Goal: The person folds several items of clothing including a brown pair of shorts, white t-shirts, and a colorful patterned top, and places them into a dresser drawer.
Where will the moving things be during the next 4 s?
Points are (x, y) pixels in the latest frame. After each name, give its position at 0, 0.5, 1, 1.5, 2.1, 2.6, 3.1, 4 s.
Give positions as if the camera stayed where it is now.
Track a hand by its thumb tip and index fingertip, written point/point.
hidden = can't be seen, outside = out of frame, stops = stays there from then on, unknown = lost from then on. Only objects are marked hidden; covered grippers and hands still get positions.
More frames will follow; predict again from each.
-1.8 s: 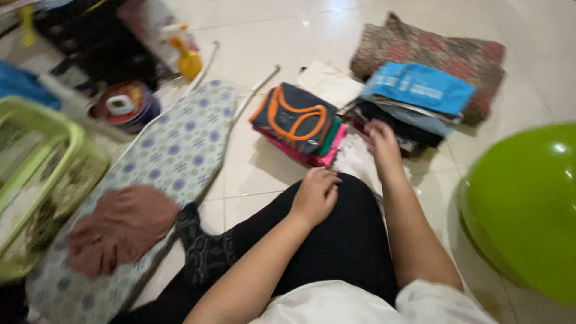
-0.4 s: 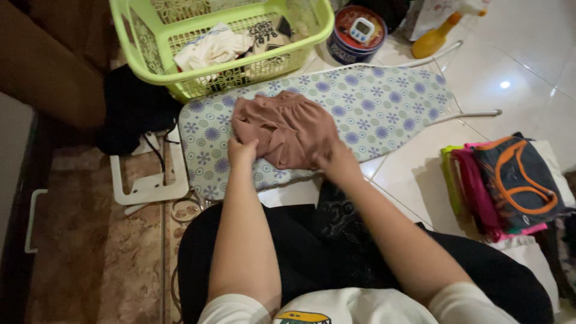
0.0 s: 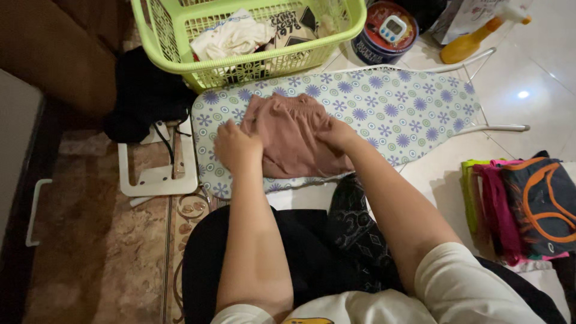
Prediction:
brown shorts: (292, 137) (295, 148) (300, 160) (322, 129) (314, 127) (281, 135) (311, 129) (419, 224)
left hand: (253, 133)/(235, 130) (259, 149)/(262, 133) (257, 148)/(257, 124) (272, 140)/(262, 140) (294, 123)/(292, 124) (218, 144)/(200, 135) (262, 136)/(229, 130) (385, 210)/(361, 178)
right hand: (317, 135)/(327, 126) (303, 141)/(303, 114) (307, 150)/(306, 148) (355, 120)/(359, 120) (296, 166)/(303, 138) (354, 131)/(358, 125) (411, 156)/(410, 148) (373, 199)/(362, 191)

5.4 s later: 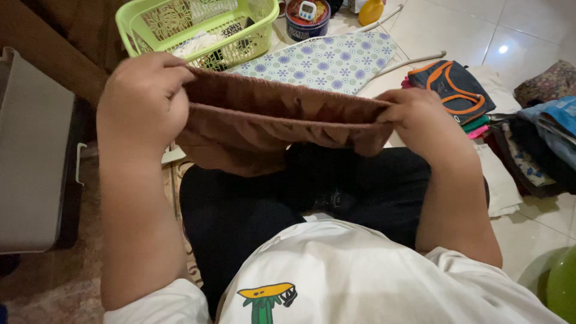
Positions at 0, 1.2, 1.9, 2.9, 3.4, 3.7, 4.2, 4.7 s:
brown shorts: (279, 121) (310, 131) (318, 144) (378, 112) (374, 114) (337, 129) (340, 106) (282, 56)
left hand: (171, 81)/(188, 78) (180, 51)/(185, 21) (313, 97)/(304, 67) (334, 149)/(326, 132) (281, 137)/(283, 133) (220, 138)/(194, 133) (239, 123)/(230, 114) (199, 36)/(192, 33)
right hand: (392, 121)/(379, 118) (454, 68)/(455, 66) (336, 106)/(321, 79) (421, 42)/(426, 27) unknown

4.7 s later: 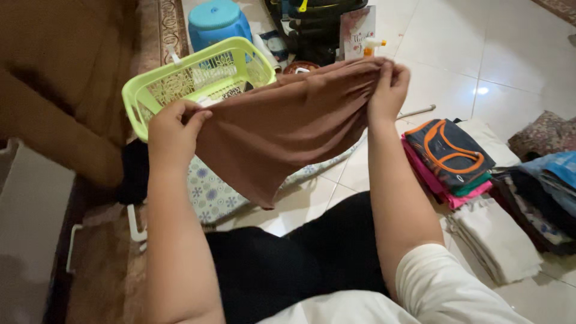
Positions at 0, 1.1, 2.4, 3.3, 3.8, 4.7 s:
brown shorts: (288, 126) (276, 136) (283, 151) (284, 144) stops
left hand: (208, 117)/(200, 114) (215, 126)/(210, 112) (266, 208)/(258, 218) (249, 177)/(229, 155) (239, 183)/(247, 183) (240, 168)/(235, 174)
right hand: (387, 66)/(387, 70) (321, 108)/(332, 87) (333, 130)/(337, 136) (338, 129)/(341, 134) (336, 129)/(341, 135) (336, 126)/(334, 125)

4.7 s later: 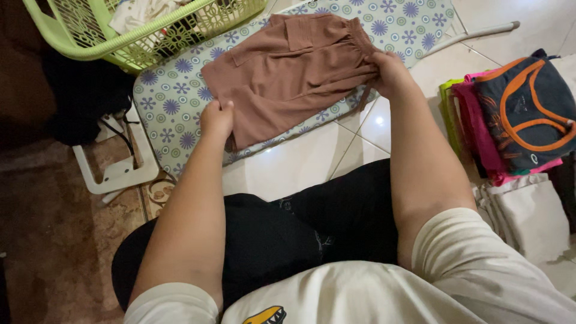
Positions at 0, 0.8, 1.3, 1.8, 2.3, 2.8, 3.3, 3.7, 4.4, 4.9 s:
brown shorts: (288, 76) (287, 73) (259, 81) (263, 81) (241, 100) (262, 90) (254, 96) (240, 97) (277, 102) (284, 96)
left hand: (229, 103)/(224, 109) (238, 100)/(228, 106) (235, 100)/(223, 105) (235, 97)/(224, 102) (208, 87)/(199, 80) (268, 100)/(265, 98) (250, 87)/(242, 78) (202, 101)/(205, 90) (251, 90)/(235, 71) (272, 110)/(269, 89)
right hand: (371, 56)/(368, 53) (364, 49)/(368, 30) (292, 67)/(295, 39) (270, 114)/(265, 83) (275, 80)/(269, 80) (275, 95)/(276, 92) (259, 81)/(238, 79) (235, 138)/(230, 102) (326, 98)/(330, 98) (322, 95)/(320, 98)

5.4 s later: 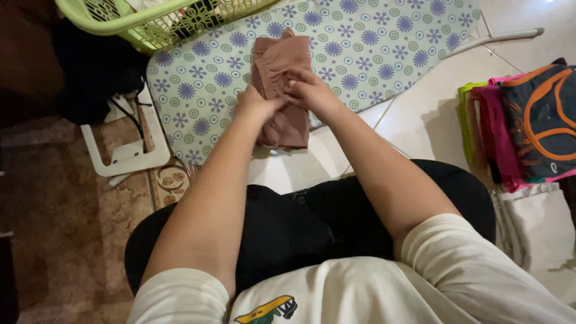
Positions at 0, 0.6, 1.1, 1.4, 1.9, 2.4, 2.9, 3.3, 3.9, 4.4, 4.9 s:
brown shorts: (282, 90) (276, 68) (267, 80) (292, 61) outside outside outside outside outside outside hidden
left hand: (286, 100)/(259, 88) (252, 95)/(221, 69) (233, 92)/(224, 83) (241, 77)/(233, 72) (399, 172)/(397, 151) (495, 215)/(505, 195) (483, 202)/(482, 193) (485, 203)/(484, 194) (477, 200)/(474, 195) (321, 162)/(301, 154) (209, 88)/(197, 84)
right hand: (293, 81)/(288, 69) (308, 71)/(327, 58) (295, 78)/(299, 58) (315, 56)/(308, 41) (575, 192)/(563, 149) outside outside outside (483, 205)/(529, 183) (397, 179)/(412, 160) (310, 164)/(312, 148)

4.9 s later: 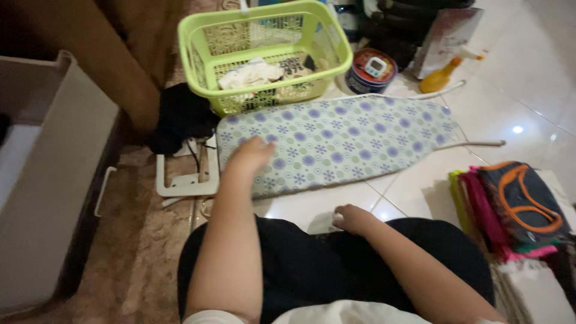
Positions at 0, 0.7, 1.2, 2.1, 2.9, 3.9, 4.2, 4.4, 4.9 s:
lime green laundry basket: (264, 56) (264, 56) (267, 56) (275, 91) (279, 95) (277, 100) (258, 100) (261, 102) (269, 102)
bundle of white cloth with blue print: (250, 75) (250, 75) (250, 75) (250, 75) (258, 133) (277, 131) (308, 84) (371, 108) (389, 159)
left hand: (274, 146)/(261, 144) (286, 139)/(275, 142) (287, 139)/(276, 143) (252, 128)/(254, 123) (270, 163)/(267, 159) (273, 175)/(270, 168) (266, 150)/(266, 153) (264, 148)/(263, 152) (327, 154)/(327, 145)
right hand: (334, 222)/(335, 209) (278, 148)/(282, 131) (295, 90)/(292, 88) (305, 151)/(304, 145) (256, 128)/(245, 115) (267, 124)/(265, 105) (310, 82)/(310, 68) (391, 98)/(377, 100) (407, 147)/(399, 148)

